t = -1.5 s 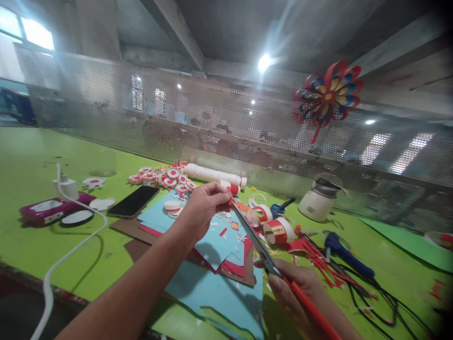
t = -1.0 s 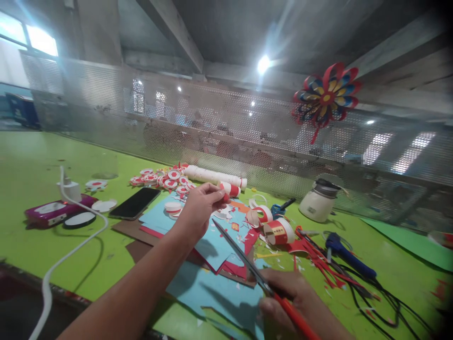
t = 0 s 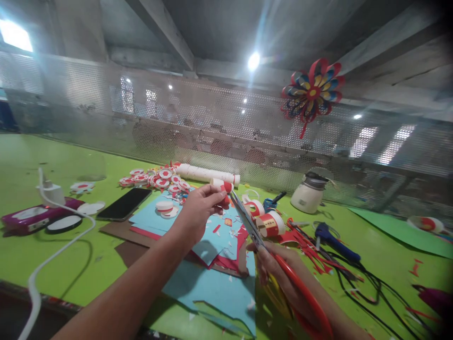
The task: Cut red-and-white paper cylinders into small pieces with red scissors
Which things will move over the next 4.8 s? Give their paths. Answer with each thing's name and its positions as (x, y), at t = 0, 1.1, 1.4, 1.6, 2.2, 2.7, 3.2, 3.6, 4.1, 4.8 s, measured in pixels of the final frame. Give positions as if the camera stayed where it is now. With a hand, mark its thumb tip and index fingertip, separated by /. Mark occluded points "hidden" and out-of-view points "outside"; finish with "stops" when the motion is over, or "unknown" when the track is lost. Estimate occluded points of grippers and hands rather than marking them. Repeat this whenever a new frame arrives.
red and yellow scissors: (269, 257) (276, 255) (277, 249) (277, 249) (272, 248) (262, 250) (269, 270) (272, 274) stops
small red paper piece: (226, 200) (242, 220) (244, 227) (251, 228) (239, 209) (210, 199) (209, 199) (215, 203) (215, 200) (237, 222)
left hand: (228, 194)/(225, 197) (246, 214)/(242, 213) (249, 220)/(245, 220) (254, 230)/(255, 222) (232, 202)/(229, 199) (213, 194)/(211, 195) (212, 197)/(210, 191) (215, 201)/(215, 199) (215, 201)/(215, 197) (234, 227)/(240, 228)
right hand: (258, 248)/(249, 263) (262, 242)/(268, 268) (264, 242)/(267, 261) (265, 243)/(265, 259) (257, 241)/(252, 240) (247, 251)/(252, 238) (268, 278)/(270, 263) (223, 229)/(215, 223) (226, 224)/(222, 226) (246, 224)/(241, 225)

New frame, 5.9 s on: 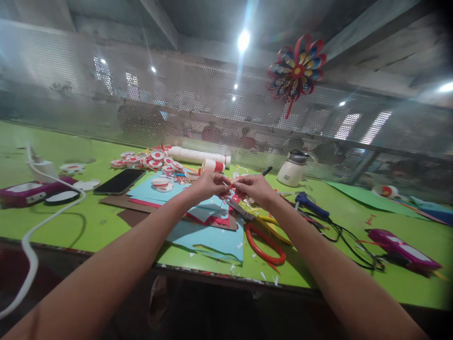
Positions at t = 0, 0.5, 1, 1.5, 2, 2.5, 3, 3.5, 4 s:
small red paper piece: (231, 185) (231, 183) (232, 187) (233, 187) (238, 186) (239, 187) (240, 190) (237, 189) (234, 186)
left hand: (235, 189)/(233, 187) (230, 182)/(231, 189) (230, 187)/(234, 196) (230, 187)/(233, 196) (235, 182)/(240, 192) (241, 191)/(240, 197) (239, 193)/(239, 200) (237, 191)/(234, 196) (238, 190)/(230, 195)
right hand: (233, 185)/(233, 190) (235, 183)/(236, 189) (235, 183)/(236, 188) (235, 183)/(236, 189) (241, 180)/(242, 186) (243, 184)/(242, 187) (243, 187)/(242, 193) (240, 185)/(241, 192) (235, 185)/(240, 195)

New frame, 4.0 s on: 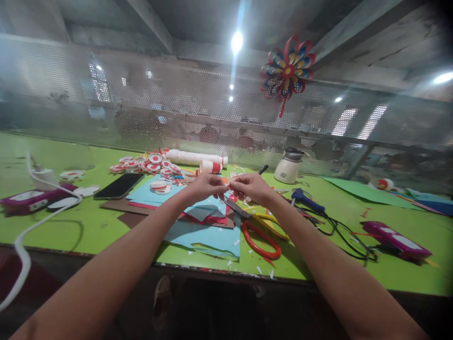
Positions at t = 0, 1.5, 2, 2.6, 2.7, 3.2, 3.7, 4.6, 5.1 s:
right hand: (230, 184)/(235, 194) (236, 180)/(236, 183) (235, 180)/(236, 185) (230, 182)/(231, 188) (231, 183)/(232, 188) (229, 185)/(230, 191) (232, 188)/(229, 191) (233, 184)/(233, 188) (232, 188)/(231, 193)

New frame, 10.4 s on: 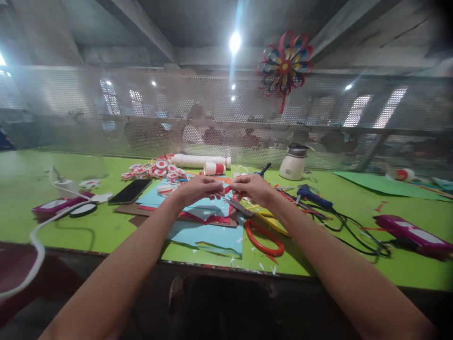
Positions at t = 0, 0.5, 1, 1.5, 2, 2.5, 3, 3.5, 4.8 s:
small red paper piece: (227, 189) (229, 185) (231, 180) (231, 180) (231, 178) (231, 177) (231, 178) (230, 179) (229, 185)
left hand: (222, 186)/(223, 192) (228, 188)/(231, 183) (232, 185)/(232, 180) (229, 183)/(231, 177) (234, 182)/(234, 176) (231, 181)/(233, 176) (229, 182)/(232, 177) (222, 178)/(228, 174) (224, 188)/(226, 183)
right hand: (230, 187)/(232, 191) (233, 183)/(232, 185) (234, 178)/(234, 179) (235, 178)/(235, 179) (236, 177)/(235, 178) (235, 177)/(234, 178) (235, 178)/(234, 179) (235, 179)/(234, 180) (235, 185)/(232, 186)

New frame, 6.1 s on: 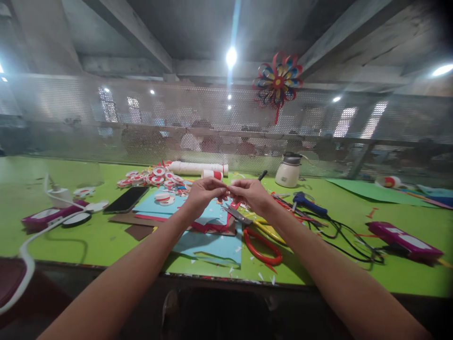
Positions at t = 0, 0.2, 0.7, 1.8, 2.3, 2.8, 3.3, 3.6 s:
left hand: (227, 190)/(227, 188) (226, 190)/(228, 188) (226, 197)/(230, 192) (224, 183)/(229, 193) (232, 194)/(230, 198) (230, 196)/(228, 201) (222, 189)/(221, 193) (218, 189)/(218, 191)
right hand: (229, 188)/(229, 191) (232, 189)/(231, 191) (233, 194)/(231, 197) (230, 191)/(231, 194) (230, 193)/(230, 197) (227, 193)/(228, 196) (256, 230)/(249, 220) (266, 245)/(248, 219)

